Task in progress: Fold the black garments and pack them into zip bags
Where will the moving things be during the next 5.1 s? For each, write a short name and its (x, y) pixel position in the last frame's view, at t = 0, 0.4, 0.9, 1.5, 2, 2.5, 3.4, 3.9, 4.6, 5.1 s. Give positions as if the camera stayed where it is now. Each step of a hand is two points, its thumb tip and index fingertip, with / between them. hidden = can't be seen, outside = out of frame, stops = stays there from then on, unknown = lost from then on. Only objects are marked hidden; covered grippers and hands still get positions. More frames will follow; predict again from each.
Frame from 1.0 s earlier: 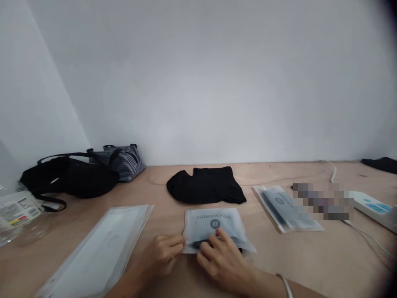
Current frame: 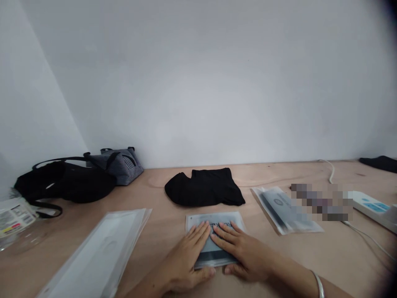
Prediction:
frosted zip bag with black garment inside: (216, 238) (223, 222) (286, 207) stops
black balaclava: (205, 187) (205, 187) (205, 187) (204, 188) (204, 214) (211, 253) (212, 258) (217, 251) (210, 241) (207, 241)
left hand: (213, 273)/(212, 229) (180, 215)/(190, 211) (199, 229)/(201, 225) (189, 203)/(194, 202) (185, 237)/(194, 240) (201, 255)/(204, 227) unknown
right hand: (228, 274)/(211, 237) (247, 242)/(222, 230) (259, 205)/(263, 195) (227, 201)/(225, 203) (241, 230)/(243, 236) (227, 248)/(219, 220) outside (271, 232)/(255, 228) (253, 244)/(254, 242) (208, 249)/(204, 237)

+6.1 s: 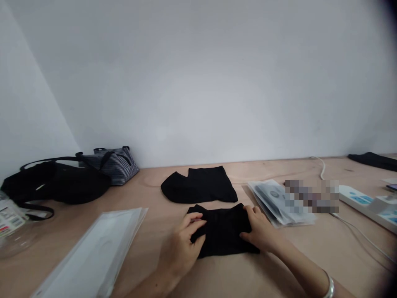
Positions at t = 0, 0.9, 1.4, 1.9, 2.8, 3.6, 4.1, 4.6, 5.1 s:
black balaclava: (221, 231) (206, 233) (209, 236) (210, 231) (210, 234) (221, 229) (225, 225) (226, 236) (227, 252)
frosted zip bag with logo: (95, 252) (95, 252) (95, 252) (95, 252) (95, 252) (144, 252) (192, 245) stops
left hand: (202, 235)/(209, 226) (202, 275)/(185, 221) (205, 264)/(210, 225) (199, 242)/(201, 215) (180, 222)/(182, 213) (167, 227)/(163, 237) (204, 230)/(207, 237) (204, 227)/(208, 235) (213, 232)/(217, 238)
right hand: (244, 232)/(242, 210) (203, 246)/(193, 209) (217, 263)/(209, 233) (226, 224)/(213, 214) (210, 247)/(207, 226) (219, 252)/(210, 224) (217, 236)/(214, 214) (216, 252)/(210, 224) (219, 266)/(206, 233)

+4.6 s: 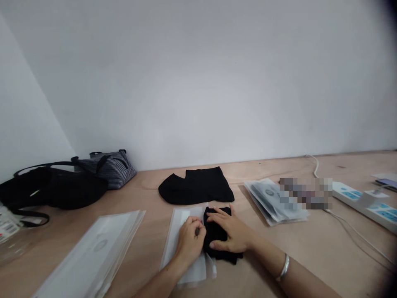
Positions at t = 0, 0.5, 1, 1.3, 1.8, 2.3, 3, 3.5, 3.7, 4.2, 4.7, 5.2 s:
black balaclava: (221, 234) (222, 250) (221, 262) (216, 261) (212, 248) (210, 253) (207, 246) (205, 236) (205, 235) (208, 231) (203, 230) (204, 237)
frosted zip bag with logo: (189, 246) (186, 245) (196, 232) (195, 227) (195, 219) (200, 223) (201, 225) (202, 229) (204, 229) (207, 229) (201, 227) (203, 233)
left hand: (201, 227)/(205, 234) (209, 231)/(213, 237) (214, 269)/(215, 248) (208, 274)/(210, 240) (204, 255)/(211, 233) (194, 253)/(213, 246) (201, 269)/(209, 237) (191, 241)/(197, 244) (190, 244)/(191, 241) (169, 249)/(173, 253) unknown
right hand: (212, 250)/(206, 223) (215, 264)/(202, 232) outside/(209, 248) (226, 291)/(204, 234) (226, 273)/(212, 223) (220, 262)/(213, 240) (225, 267)/(212, 234) (225, 243)/(213, 241) (225, 239)/(219, 243) (180, 260)/(183, 252) (215, 244)/(219, 250) (220, 270)/(206, 228)

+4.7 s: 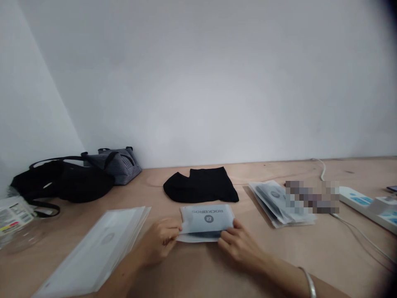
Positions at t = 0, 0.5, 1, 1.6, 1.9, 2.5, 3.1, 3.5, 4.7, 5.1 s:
black balaclava: (208, 228) (210, 235) (210, 234) (227, 200) hidden hidden hidden hidden hidden hidden
frosted zip bag with logo: (208, 224) (211, 231) (210, 231) (228, 198) (279, 197) stops
black balaclava: (201, 185) (201, 185) (201, 185) (201, 185) (201, 185) (200, 186) (200, 200) (209, 246) (207, 253) (205, 229)
right hand: (221, 243)/(225, 249) (227, 268)/(212, 226) (221, 263)/(208, 226) (247, 213)/(225, 200) (274, 196)/(264, 184) (229, 203)/(225, 200) (238, 217)/(237, 221) (227, 232)/(222, 218) (276, 258)/(258, 253) (241, 205)/(232, 205)

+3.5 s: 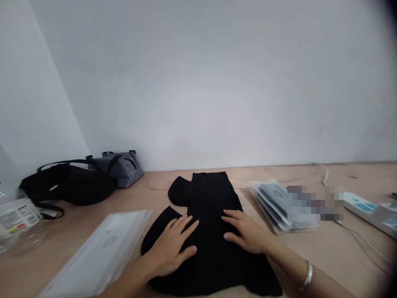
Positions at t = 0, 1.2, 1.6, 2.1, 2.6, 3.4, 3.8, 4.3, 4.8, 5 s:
black balaclava: (209, 251) (206, 257) (205, 233) (203, 234) (204, 234) (226, 230) (216, 228) (213, 230) (208, 234) (201, 234)
right hand: (228, 237)/(223, 223) (277, 265)/(259, 259) (242, 210)/(233, 210) (218, 236)/(214, 217) (193, 245)/(192, 221) (242, 226)/(246, 205) (232, 230)/(231, 209) (233, 230)/(235, 206) (213, 219)/(215, 195) (197, 258)/(190, 220)

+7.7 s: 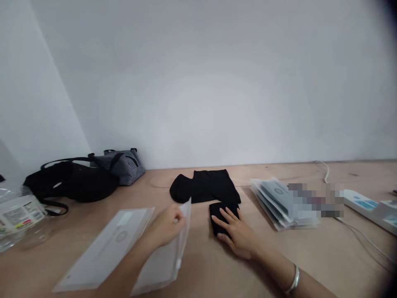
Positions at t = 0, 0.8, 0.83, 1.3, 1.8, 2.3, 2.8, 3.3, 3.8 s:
black balaclava: (225, 222) (225, 229) (225, 229) (219, 238) (222, 249) (212, 238) (210, 234) (206, 233) (211, 230)
frosted zip bag with logo: (165, 249) (193, 238) (193, 238) (191, 231) (194, 227) (200, 224) (207, 224) (207, 226) (210, 225)
left hand: (179, 217)/(178, 224) (205, 220)/(208, 228) (205, 219)/(209, 228) (211, 216)/(214, 223) (218, 251)/(221, 235) (216, 256)/(224, 232) (199, 243)/(214, 236) (179, 252)/(192, 240) (179, 247)/(185, 254)
right hand: (218, 237)/(212, 217) (216, 243)/(207, 227) (216, 244)/(207, 227) (212, 228)/(206, 223) (238, 278)/(217, 229) (220, 254)/(212, 227) (225, 236)/(221, 237) (213, 244)/(212, 237) (193, 252)/(197, 257)

